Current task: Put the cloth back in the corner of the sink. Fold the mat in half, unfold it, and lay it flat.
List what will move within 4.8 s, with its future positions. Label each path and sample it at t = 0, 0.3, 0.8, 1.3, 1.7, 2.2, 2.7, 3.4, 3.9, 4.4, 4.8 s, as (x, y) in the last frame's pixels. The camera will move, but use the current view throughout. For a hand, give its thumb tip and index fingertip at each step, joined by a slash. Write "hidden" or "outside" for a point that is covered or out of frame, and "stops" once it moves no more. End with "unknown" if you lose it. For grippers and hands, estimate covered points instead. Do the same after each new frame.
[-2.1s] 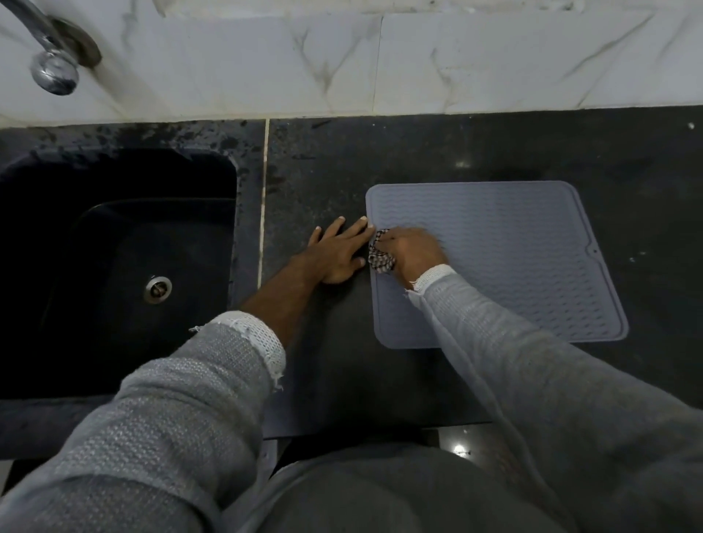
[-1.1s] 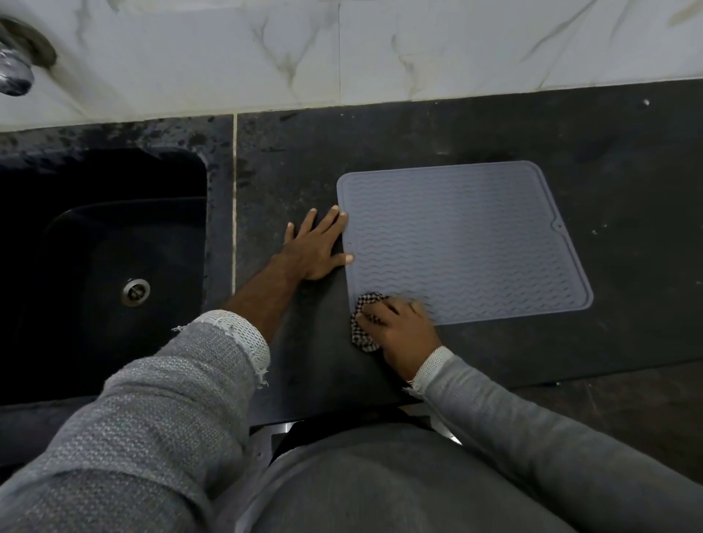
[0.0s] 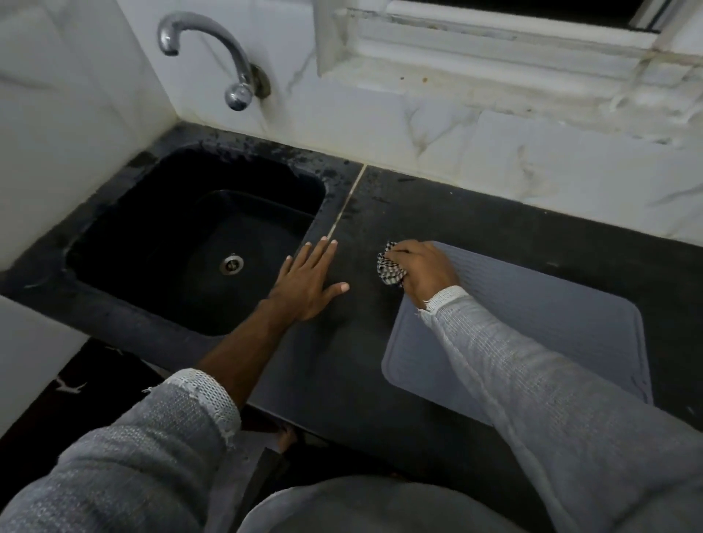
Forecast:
checkered cloth: (390, 265) (320, 224) (217, 159) (188, 135) (175, 134) (168, 130) (189, 130) stops
gray silicone drying mat: (527, 330) (527, 330) (527, 330) (527, 330) (527, 330) (527, 330) (527, 330) (527, 330) (527, 330) (546, 354) (547, 355)
left hand: (346, 282)/(332, 240) (275, 241)/(256, 200) (165, 166)/(139, 130) (153, 152)/(128, 124) (156, 146)/(130, 117) (160, 156)/(136, 129) (223, 184)/(200, 154) (439, 278)/(419, 233) (438, 293)/(429, 282) (412, 296)/(403, 297) (411, 296)/(401, 295)
right hand: (408, 276)/(389, 254) (333, 230)/(314, 211) (229, 153)/(206, 141) (194, 128)/(183, 120) (176, 142)/(176, 127) (162, 132)/(168, 120) (213, 150)/(226, 138) (475, 264)/(487, 245) (641, 371)/(637, 361) (655, 386)/(641, 372) (650, 388)/(643, 371)

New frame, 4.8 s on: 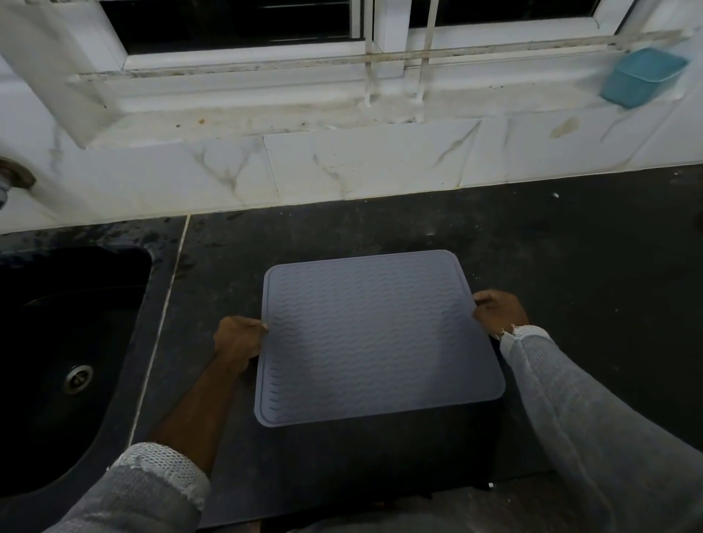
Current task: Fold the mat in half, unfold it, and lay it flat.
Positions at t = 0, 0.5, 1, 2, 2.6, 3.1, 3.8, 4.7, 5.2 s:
gray silicone drying mat: (373, 335) (379, 328) (375, 318) (400, 287) (348, 273) (272, 275) (227, 305) (231, 337) (228, 337)
left hand: (269, 328)/(261, 331) (320, 285)/(319, 288) (368, 267)/(367, 269) (344, 226)/(347, 193) (285, 219)/(292, 208) (195, 240)/(205, 233) (139, 287)/(153, 281) (182, 434)/(192, 405) (226, 431)/(209, 361)
right hand: (478, 315)/(470, 303) (428, 281)/(427, 272) (372, 271)/(374, 260) (392, 245)/(377, 235) (332, 224)/(314, 213) (247, 236)/(232, 228) (186, 281)/(174, 273) (235, 261)/(231, 258) (269, 331)/(279, 304)

